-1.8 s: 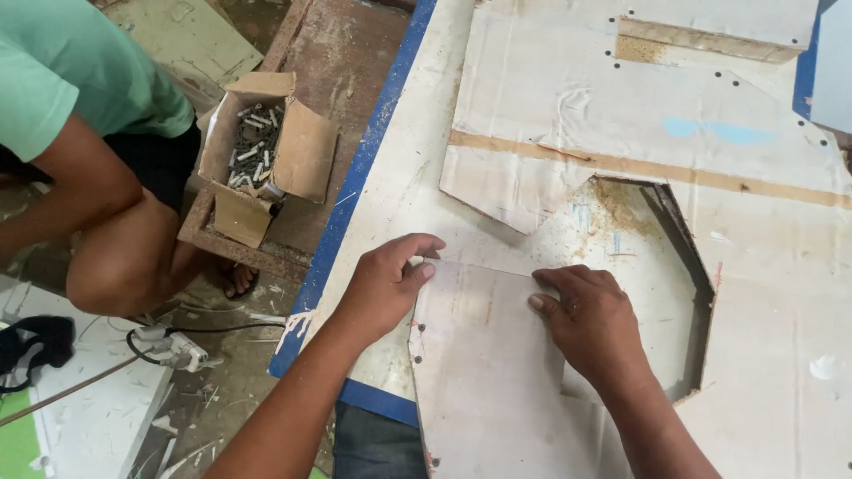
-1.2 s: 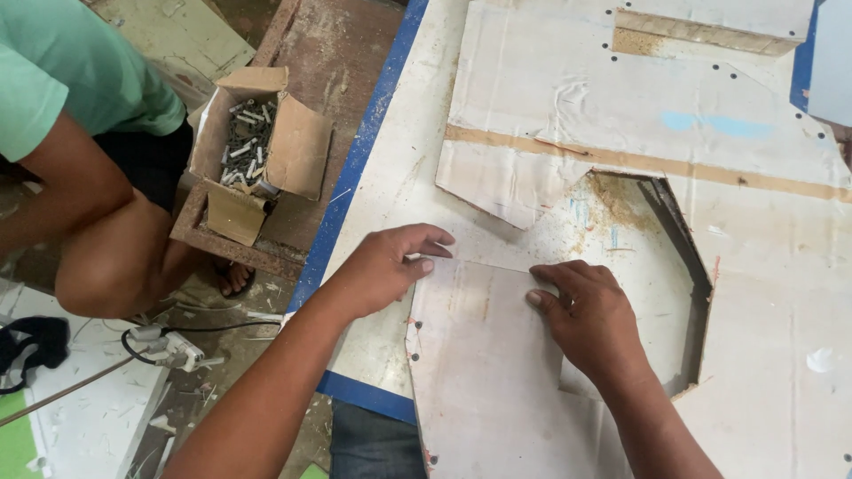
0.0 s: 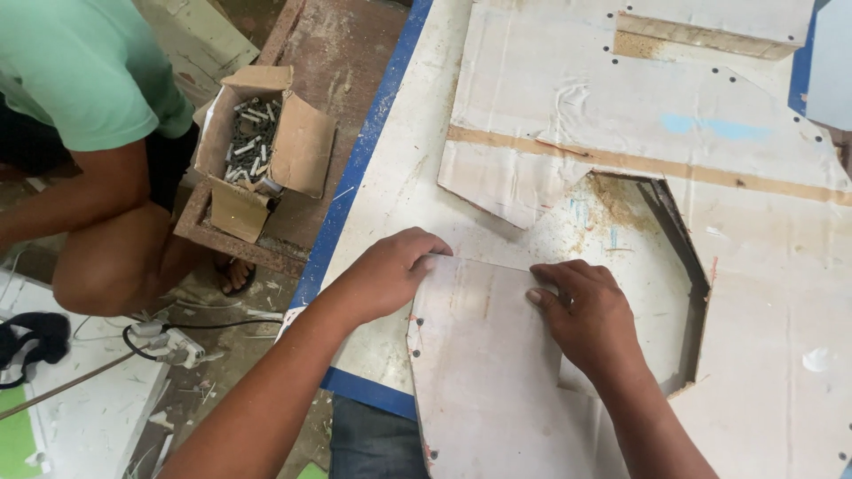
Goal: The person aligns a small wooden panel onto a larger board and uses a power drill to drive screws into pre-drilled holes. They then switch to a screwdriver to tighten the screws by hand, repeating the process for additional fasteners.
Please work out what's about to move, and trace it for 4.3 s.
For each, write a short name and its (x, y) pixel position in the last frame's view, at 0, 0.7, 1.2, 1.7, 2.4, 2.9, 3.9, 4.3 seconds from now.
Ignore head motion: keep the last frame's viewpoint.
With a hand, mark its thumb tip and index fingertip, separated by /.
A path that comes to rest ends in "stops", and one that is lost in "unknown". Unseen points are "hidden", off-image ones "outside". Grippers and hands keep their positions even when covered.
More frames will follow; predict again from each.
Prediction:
plywood number-five cutout panel: (719, 237) (728, 277) (729, 286) (729, 283) (725, 285) (715, 278) stops
left hand: (428, 258)/(445, 249) (445, 276)/(450, 253) (443, 260)/(445, 243) stops
right hand: (536, 290)/(537, 268) (533, 291)/(532, 266) (534, 286)/(534, 263) (535, 287)/(535, 264) outside (815, 368)/(829, 328) outside outside

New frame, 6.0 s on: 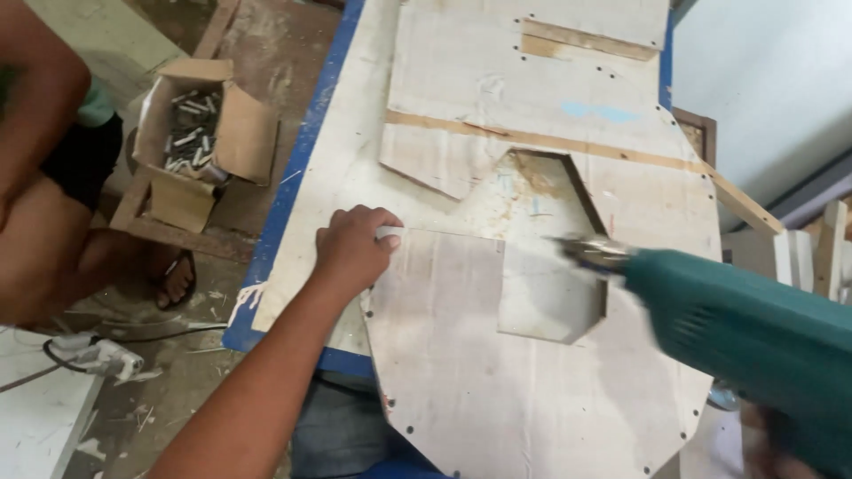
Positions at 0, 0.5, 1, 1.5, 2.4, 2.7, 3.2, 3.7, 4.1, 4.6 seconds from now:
teal power drill: hidden (516, 191) (498, 187) (476, 183) (482, 173) (475, 170) (458, 176) (471, 160) (462, 164) (465, 165)
plywood number-five cutout panel: (616, 224) (584, 237) (582, 263) (590, 275) (590, 264) (589, 265) (590, 281) (592, 258) (593, 264) (594, 267)

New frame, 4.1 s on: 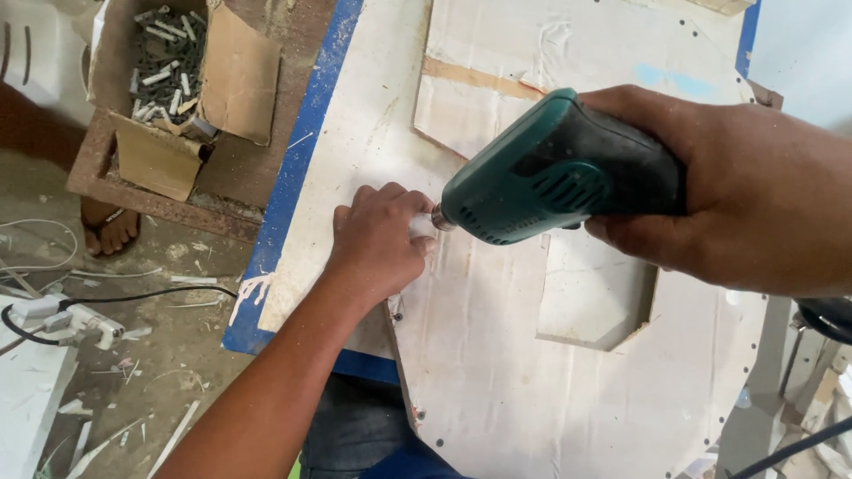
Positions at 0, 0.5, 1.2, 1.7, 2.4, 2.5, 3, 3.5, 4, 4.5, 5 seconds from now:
teal power drill: (559, 173) (563, 174) (559, 173) (560, 173) (567, 168) (567, 166) (565, 172) (558, 177) (552, 183) (550, 186) (554, 194)
plywood number-five cutout panel: (666, 282) (665, 286) (666, 284) (664, 285) (664, 279) (663, 277) (664, 284) (663, 289) (660, 294) (660, 300) (664, 308)
right hand: (600, 227)/(568, 121) (603, 231)/(572, 119) (599, 226)/(567, 124) (600, 226)/(567, 125) (603, 225)/(578, 122) (603, 225)/(579, 121) (600, 227)/(576, 125) (597, 231)/(574, 134) (591, 237)/(564, 126) (589, 238)/(560, 130) (592, 250)/(561, 137)

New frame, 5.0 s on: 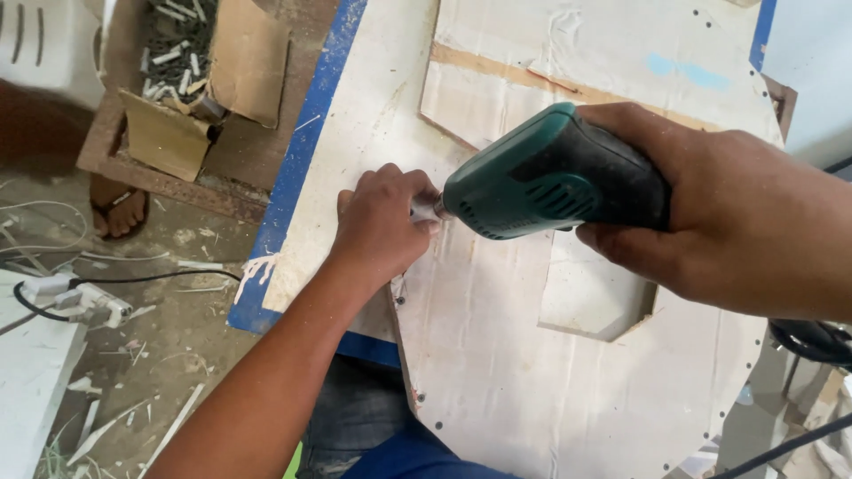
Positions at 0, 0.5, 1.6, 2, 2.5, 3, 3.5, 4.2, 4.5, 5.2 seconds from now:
teal power drill: (556, 180) (540, 174) (554, 170) (577, 168) outside (757, 220) stops
plywood number-five cutout panel: (666, 299) (667, 292) (676, 261) (679, 262) (692, 225) (689, 231) (692, 229) (697, 233) (701, 227) (708, 230)
left hand: (434, 224)/(436, 206) (432, 219)/(435, 209) (436, 212)/(437, 207) (425, 217)/(434, 202) (428, 221)/(434, 202) (421, 219)/(434, 200) (428, 222)/(435, 201) (334, 123)/(326, 78) (147, 24)/(174, 11) (159, 9)/outside
right hand: (593, 236)/(565, 122) (589, 233)/(548, 126) (597, 212)/(560, 104) (634, 224)/(584, 98) outside/(842, 162) (778, 255)/(741, 242) (757, 269)/(765, 275) (432, 303)/(435, 245) stops

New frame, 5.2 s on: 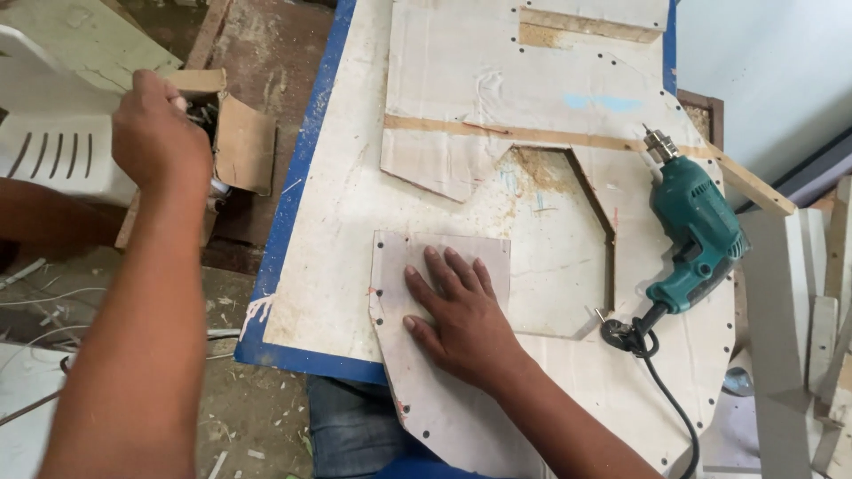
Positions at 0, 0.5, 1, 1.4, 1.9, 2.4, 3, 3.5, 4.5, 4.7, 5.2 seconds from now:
plywood number-five cutout panel: (623, 226) (620, 227) (621, 225) (623, 225) (621, 226) (625, 227) (638, 231) (643, 234) (614, 230) (615, 230) (635, 232)
small black screw: hidden (403, 236) (402, 236) (401, 237) (400, 238) hidden hidden hidden (372, 229) hidden hidden
left hand: (175, 122)/(170, 101) (396, 231)/(406, 222) (397, 239)/(403, 244) (405, 236)/(417, 225) (413, 240)/(405, 234) (414, 237)/(404, 240) (417, 236)/(408, 242) (414, 235)/(405, 241) (396, 230)/(381, 234) (396, 228)/(365, 241) (403, 237)/(391, 233)

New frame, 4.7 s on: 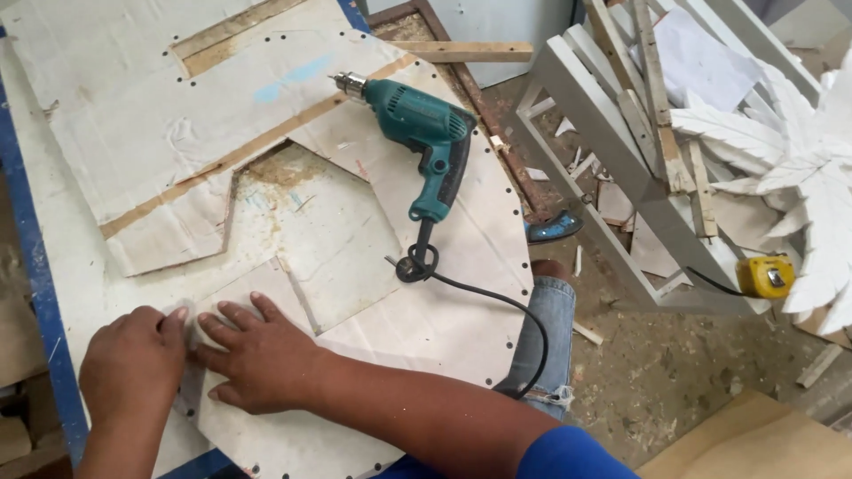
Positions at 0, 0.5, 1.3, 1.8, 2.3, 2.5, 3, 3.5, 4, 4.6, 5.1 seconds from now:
green-handled screwdriver: hidden hidden hidden hidden (515, 154) (534, 125) (287, 231) (94, 326) (70, 320) (24, 352) (18, 347)
plywood number-five cutout panel: (379, 177) (363, 178) (379, 176) (382, 177) (380, 174) (379, 173) (360, 178) (317, 180) (350, 255) (353, 260) (345, 245)
left hand: (177, 315)/(160, 345) (186, 319)/(174, 323) (182, 321)/(180, 319) (186, 328)/(180, 322) (187, 328)/(181, 322) (186, 327)/(169, 316) (185, 327)/(179, 321) (182, 323)/(173, 324) (182, 321)/(180, 324) (183, 322)/(175, 318) (179, 321)/(172, 319)
right hand: (214, 396)/(190, 349) (216, 396)/(193, 352) (244, 354)/(220, 313) (516, 182)/(520, 183) (514, 162)/(523, 168) (531, 137)/(540, 128) (310, 242)/(304, 200) (116, 319)/(98, 311) (84, 314)/(67, 298) outside/(6, 294) outside/(21, 300)

